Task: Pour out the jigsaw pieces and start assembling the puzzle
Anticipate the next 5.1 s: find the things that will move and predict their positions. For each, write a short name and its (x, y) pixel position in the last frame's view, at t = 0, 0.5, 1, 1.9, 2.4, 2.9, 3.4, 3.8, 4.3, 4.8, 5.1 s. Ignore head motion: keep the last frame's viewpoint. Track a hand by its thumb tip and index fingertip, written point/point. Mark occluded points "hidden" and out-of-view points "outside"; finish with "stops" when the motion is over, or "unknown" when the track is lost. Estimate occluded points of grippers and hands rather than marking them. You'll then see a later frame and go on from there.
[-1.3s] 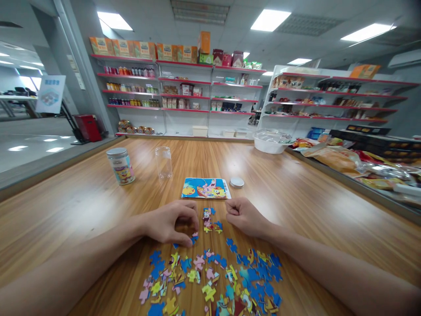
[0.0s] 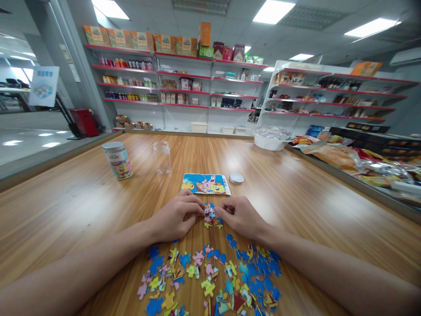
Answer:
blue and pink jigsaw piece: (207, 209) (208, 210) (209, 211) (210, 212) (210, 211) (211, 211) (211, 212) (211, 213) (212, 216) (212, 220) (210, 227)
left hand: (198, 214)/(206, 221) (196, 213)/(206, 221) (193, 215)/(211, 222) (191, 215)/(212, 221) (189, 214)/(211, 221) (189, 215)/(211, 221) (187, 215)/(210, 221) (187, 215)/(211, 221) (187, 219)/(214, 226) (191, 218)/(211, 230) (194, 221)/(207, 237)
right hand: (215, 210)/(222, 221) (225, 217)/(210, 216) (223, 216)/(212, 220) (223, 215)/(207, 214) (224, 214)/(211, 215) (224, 214)/(212, 220) (224, 214)/(212, 218) (224, 212)/(213, 217) (219, 218)/(212, 209) (219, 218)/(214, 213) (215, 221)/(211, 221)

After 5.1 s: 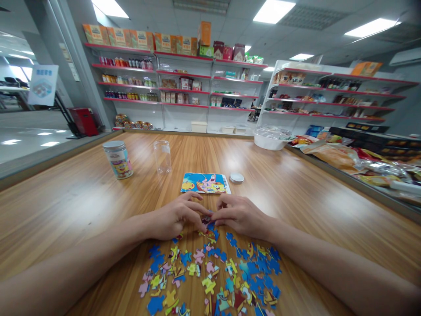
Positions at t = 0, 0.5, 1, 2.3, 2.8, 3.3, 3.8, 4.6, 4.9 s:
blue and pink jigsaw piece: (210, 226) (211, 225) (211, 225) (214, 214) (217, 213) hidden hidden hidden (225, 208)
joined section of jigsaw pieces: (207, 220) (207, 221) (207, 221) (209, 215) stops
left hand: (194, 220)/(207, 236) (191, 220)/(207, 236) (185, 219)/(208, 235) (184, 227)/(218, 225) (182, 226)/(216, 225) (184, 224)/(217, 223) (187, 218)/(211, 219) (186, 213)/(213, 221) (183, 214)/(212, 221)
right hand: (215, 220)/(211, 220) (217, 218)/(213, 220) (214, 220)/(213, 219) (219, 215)/(219, 218) (218, 207)/(217, 213) (221, 197)/(224, 206) (220, 205)/(225, 211) (224, 212)/(231, 223) (234, 246)/(254, 243)

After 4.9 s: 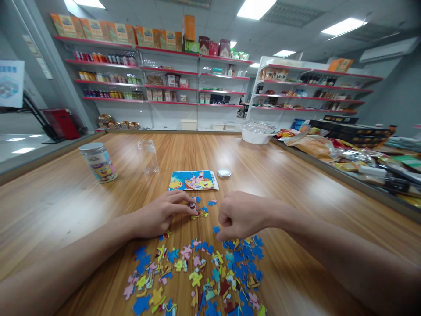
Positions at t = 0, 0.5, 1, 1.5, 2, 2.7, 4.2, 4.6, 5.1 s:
right hand: (221, 238)/(239, 233) (224, 259)/(227, 244) (237, 272)/(233, 255) (236, 266)/(223, 264) (224, 274)/(225, 248) (226, 280)/(233, 250) (204, 206)/(200, 210) (201, 209)/(195, 209) (209, 206)/(201, 207)

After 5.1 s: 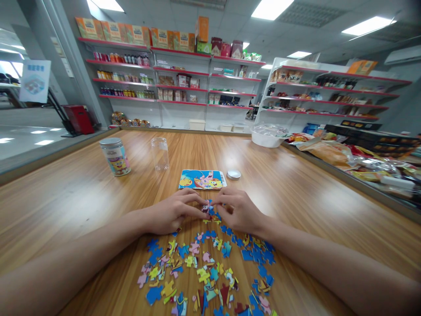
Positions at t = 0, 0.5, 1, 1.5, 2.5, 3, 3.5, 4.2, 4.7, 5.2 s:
blue jigsaw piece: (212, 212) (211, 212) (211, 212) (213, 209) (231, 215) (231, 215) (231, 215) hidden hidden hidden
blue jigsaw piece: (212, 234) (212, 234) (212, 234) (212, 234) (212, 234) (212, 234) (210, 235) (208, 236) (207, 209) (210, 214)
right hand: (218, 205)/(210, 207) (215, 210)/(214, 216) (215, 211)/(215, 216) (214, 209)/(212, 208) (236, 240)/(238, 243) unknown

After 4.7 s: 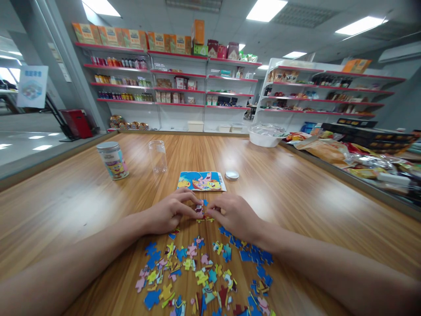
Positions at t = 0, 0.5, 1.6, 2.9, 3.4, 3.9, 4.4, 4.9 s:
right hand: (208, 211)/(209, 216) (210, 218)/(206, 215) (211, 218)/(207, 215) (211, 208)/(205, 209) (212, 214)/(207, 212) (213, 202)/(209, 200) (210, 203)/(204, 201) (211, 205)/(203, 204)

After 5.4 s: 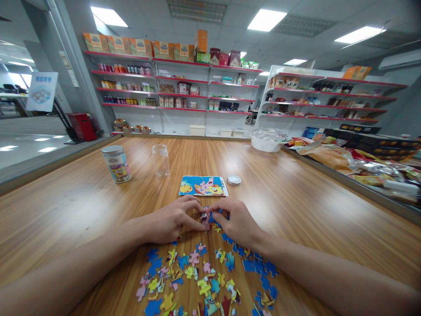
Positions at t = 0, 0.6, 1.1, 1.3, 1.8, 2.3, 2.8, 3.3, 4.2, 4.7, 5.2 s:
blue and pink jigsaw piece: hidden hidden (221, 210) (221, 210) (221, 210) (221, 210) (221, 210) (221, 210) (215, 213) (212, 210) (212, 210)
blue jigsaw piece: (212, 216) (211, 217) (211, 215) (210, 218) (211, 216) (211, 216) (211, 216) (207, 215) (209, 221) (205, 212) (204, 212)
left hand: (186, 223)/(210, 233) (186, 222)/(211, 233) (188, 223)/(212, 232) (187, 222)/(211, 232) (186, 222)/(211, 232) (183, 221)/(211, 232) (184, 222)/(211, 219) (185, 219)/(206, 222) (196, 227)/(209, 227) (200, 225)/(199, 216) (201, 223)/(197, 216)
right hand: (215, 213)/(206, 211) (215, 214)/(207, 213) (229, 209)/(221, 195) (224, 222)/(210, 212) (226, 218)/(213, 207) (225, 220)/(210, 207) (226, 220)/(208, 206) (228, 205)/(223, 202) (219, 209)/(223, 214) (217, 209)/(219, 216) (218, 210)/(223, 220)

